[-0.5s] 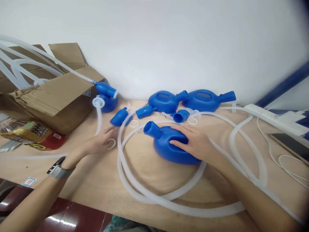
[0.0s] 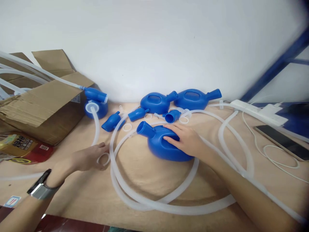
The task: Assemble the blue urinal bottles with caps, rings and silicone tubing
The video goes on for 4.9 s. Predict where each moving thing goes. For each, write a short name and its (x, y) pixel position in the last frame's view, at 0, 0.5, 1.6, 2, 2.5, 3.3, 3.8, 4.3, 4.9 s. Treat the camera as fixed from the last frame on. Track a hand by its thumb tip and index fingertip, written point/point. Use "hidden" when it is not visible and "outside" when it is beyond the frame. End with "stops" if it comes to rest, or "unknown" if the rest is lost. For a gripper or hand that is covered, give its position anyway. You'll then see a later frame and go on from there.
white ring: (103, 159) (102, 150) (143, 129) (143, 130) (143, 131) (140, 128) (137, 126) stops
left hand: (103, 163)/(111, 155) (106, 153)/(113, 147) (141, 135)/(149, 123) (141, 133)/(148, 124) (151, 106)/(165, 116) (160, 120)/(166, 124) (147, 111)/(150, 114) (120, 121)/(120, 115) (121, 116)/(117, 114)

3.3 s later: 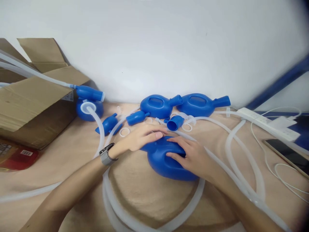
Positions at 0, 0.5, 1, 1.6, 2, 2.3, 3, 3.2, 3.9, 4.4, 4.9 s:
blue urinal bottle: (171, 158) (171, 159) (165, 155) (164, 152) (167, 151) (168, 151) (168, 156) stops
blue funnel attachment with handle: (108, 124) (108, 124) (108, 124) (105, 126) (103, 120) (110, 112) (204, 134) (200, 127) (169, 125) (180, 130) (184, 133)
white ring: (125, 132) (125, 132) (125, 132) (125, 132) (125, 132) (125, 132) (125, 132) (126, 133) (137, 118) (156, 124) (156, 122)
left hand: (164, 134)/(169, 136) (148, 118)/(151, 121) (116, 126)/(117, 117) (117, 120)/(114, 116) (111, 115)/(105, 108) (116, 106)/(106, 97) (130, 126)/(133, 119) (127, 134)/(133, 122) (139, 129)/(142, 108) (157, 139)/(162, 115) (158, 135)/(159, 110)
right hand: (167, 151)/(166, 140) (167, 150)/(167, 140) (162, 147)/(162, 137) (161, 144)/(161, 134) (163, 144)/(164, 134) (166, 143)/(165, 132) (191, 139)/(202, 106) (192, 129)/(197, 105) (174, 119)/(167, 113) (183, 129)/(176, 114) (176, 146)/(182, 113)

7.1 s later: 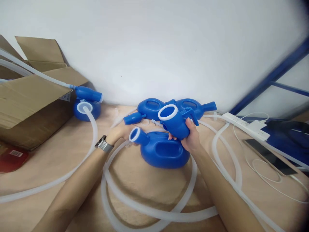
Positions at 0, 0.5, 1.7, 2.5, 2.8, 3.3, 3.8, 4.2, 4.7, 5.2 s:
blue funnel attachment with handle: (176, 121) (176, 121) (172, 124) (172, 127) (170, 140) (173, 138) (173, 140) (171, 132) (172, 132) (159, 126)
white ring: (168, 112) (167, 112) (161, 117) hidden hidden hidden hidden hidden hidden hidden
translucent cap with strap: hidden hidden (145, 107) (156, 120) (152, 137) (152, 132) (151, 132) (152, 128) (147, 124) (143, 121)
right hand: (185, 115)/(174, 127) (186, 115)/(172, 128) (181, 120)/(173, 123) (173, 125)/(169, 121) (164, 150)/(164, 128) (168, 145)/(171, 125) (164, 155)/(171, 122) (164, 139)/(163, 123) (167, 136)/(161, 128) (173, 132)/(175, 107)

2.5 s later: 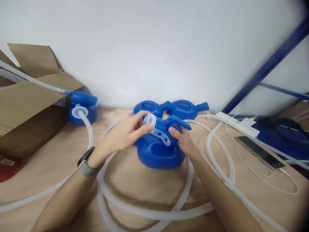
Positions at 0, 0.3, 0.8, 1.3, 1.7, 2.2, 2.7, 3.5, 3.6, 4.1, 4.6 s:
blue funnel attachment with handle: (167, 128) (167, 139) (169, 136) (167, 139) (164, 131) (167, 131) (155, 126) (159, 135) (158, 135) (158, 134) (137, 127)
translucent cap with strap: (150, 122) (145, 138) (145, 133) (144, 133) (146, 129) (141, 126) (137, 123) (142, 134) (142, 135) (144, 137) (125, 123)
left hand: (153, 124)/(153, 118) (148, 132)/(166, 115) (140, 124)/(161, 108) (142, 116)/(160, 105) (150, 116)/(159, 124) (156, 119)/(165, 121) (153, 115)/(146, 125) (155, 129)/(153, 132) (156, 130)/(154, 132) (158, 133)/(158, 132) (147, 135)/(146, 109)
right hand: (166, 126)/(163, 122) (157, 150)/(157, 129) (161, 145)/(163, 125) (158, 155)/(163, 123) (158, 139)/(157, 124) (160, 137)/(155, 129) (165, 132)/(167, 109) (162, 137)/(159, 120) (162, 138)/(158, 120) (166, 138)/(161, 118) (160, 138)/(163, 111)

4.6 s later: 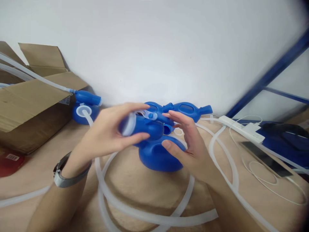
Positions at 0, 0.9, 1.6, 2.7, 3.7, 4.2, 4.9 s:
blue urinal bottle: (161, 155) (166, 153) (166, 154) (167, 154) (173, 159) stops
blue funnel attachment with handle: (144, 128) (117, 139) (123, 137) stops
translucent cap with strap: (129, 124) (105, 136) (110, 136) stops
silicone tube with strapped cap: (176, 214) (176, 214) (176, 214) (176, 214) (176, 214) (182, 226) (152, 225)
left hand: (150, 137)/(151, 110) (123, 131)/(116, 132) (119, 124)/(117, 122) (128, 124)/(139, 118) (131, 125)/(130, 119) (136, 126)/(142, 117) (135, 114)/(139, 97)
right hand: (164, 139)/(168, 113) (166, 153)/(164, 138) (166, 153)/(164, 138) (167, 155)/(167, 140) (173, 165)/(170, 147) (190, 138)/(183, 126) (206, 121)/(197, 109)

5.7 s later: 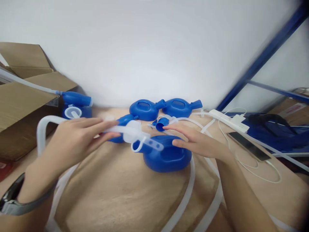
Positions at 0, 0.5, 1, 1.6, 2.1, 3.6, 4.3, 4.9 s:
silicone tube with strapped cap: (51, 120) (69, 142) (83, 133) (88, 131) (89, 132) (74, 137) (83, 135) (83, 136)
left hand: (116, 136)/(123, 125) (128, 146)/(137, 135) (139, 155)/(141, 138) (143, 148)/(143, 141) (144, 136)/(140, 141) (144, 142)/(151, 137) (148, 137)/(150, 138) (146, 136)/(149, 135)
right hand: (168, 141)/(161, 129) (169, 144)/(173, 145) (169, 144)/(173, 145) (170, 144)/(173, 145) (170, 145)/(174, 146) (153, 141)/(153, 137) (150, 139)/(149, 137) (151, 141)/(149, 136)

